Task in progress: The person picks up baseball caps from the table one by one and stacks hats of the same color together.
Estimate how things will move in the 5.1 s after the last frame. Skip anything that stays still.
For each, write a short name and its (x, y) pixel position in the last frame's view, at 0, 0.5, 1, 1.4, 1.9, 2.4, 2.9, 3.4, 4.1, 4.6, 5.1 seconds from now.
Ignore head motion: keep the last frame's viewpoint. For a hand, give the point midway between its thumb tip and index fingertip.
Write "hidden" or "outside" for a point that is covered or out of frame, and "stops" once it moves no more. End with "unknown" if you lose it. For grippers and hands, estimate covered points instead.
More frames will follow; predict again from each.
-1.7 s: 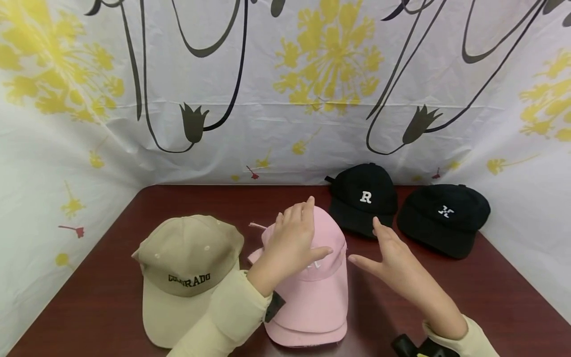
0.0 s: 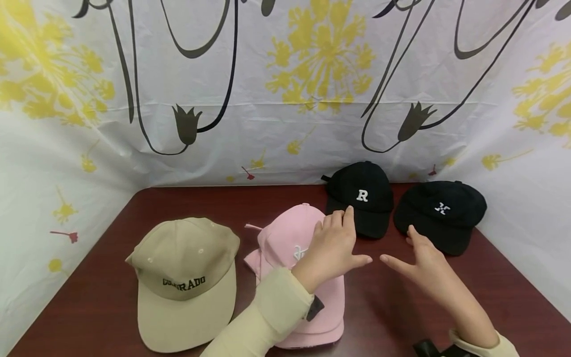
left hand: (366, 232) (371, 228) (380, 228) (385, 226) (383, 222) (379, 220) (383, 214) (378, 200) (365, 196) (357, 201) (355, 204)
right hand: (401, 240) (410, 244) (416, 241) (418, 241) (417, 236) (411, 224) (414, 215) (412, 209) (400, 206) (393, 210) (388, 212)

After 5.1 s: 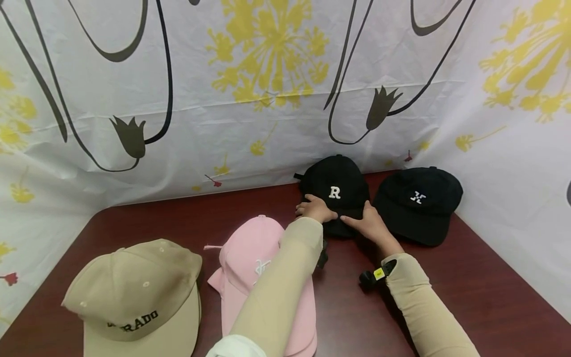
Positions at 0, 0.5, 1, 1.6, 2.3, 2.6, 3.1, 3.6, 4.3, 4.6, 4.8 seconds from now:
black cap with white R: (335, 193) (334, 194) (337, 194) (341, 190) (348, 192) (352, 195) (360, 208) (365, 225) (369, 266) (368, 277) (369, 281)
left hand: (327, 203) (325, 202) (327, 200) (333, 196) (339, 199) (342, 201) (347, 210) (352, 227) (358, 265) (357, 274) (356, 276)
right hand: (362, 207) (363, 205) (369, 203) (377, 199) unknown

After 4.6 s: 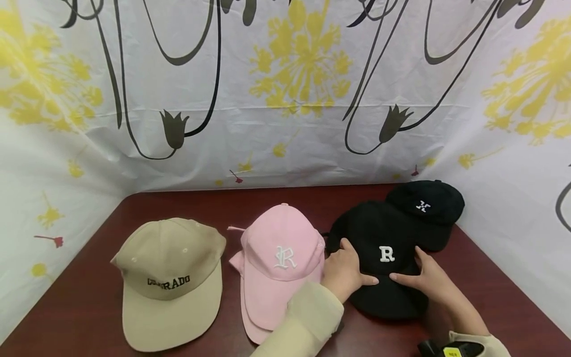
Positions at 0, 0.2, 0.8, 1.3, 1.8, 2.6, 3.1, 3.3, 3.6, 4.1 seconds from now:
black cap with white R: (380, 257) (380, 260) (380, 261) (386, 267) stops
left hand: (366, 264) (365, 266) (364, 267) (366, 252) (385, 239) (403, 224) (417, 218) (422, 215) (424, 211) (414, 206)
right hand: (410, 260) (409, 264) (409, 266) (418, 253) (422, 246) (438, 227) unknown

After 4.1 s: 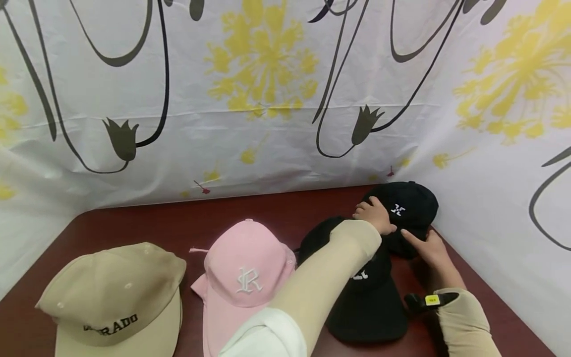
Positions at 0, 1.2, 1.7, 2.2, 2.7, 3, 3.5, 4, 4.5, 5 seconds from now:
black cap with white X: (401, 215) (401, 210) (409, 201) (406, 194) (397, 193) (395, 191) (386, 191) (373, 200) (365, 215) (362, 231)
right hand: (418, 232) (427, 224) (435, 215) (435, 208) (429, 207) (427, 202) (416, 201) (404, 209) (397, 223) (396, 236)

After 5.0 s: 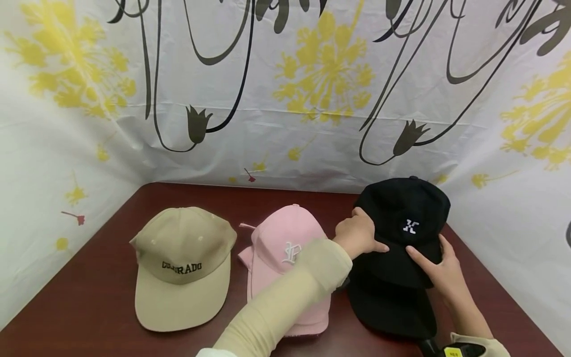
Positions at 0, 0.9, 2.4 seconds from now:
black cap with white X: (403, 229) (394, 257) (393, 275)
left hand: (377, 230) (370, 257) (373, 281)
right hand: (433, 241) (428, 263) (415, 282)

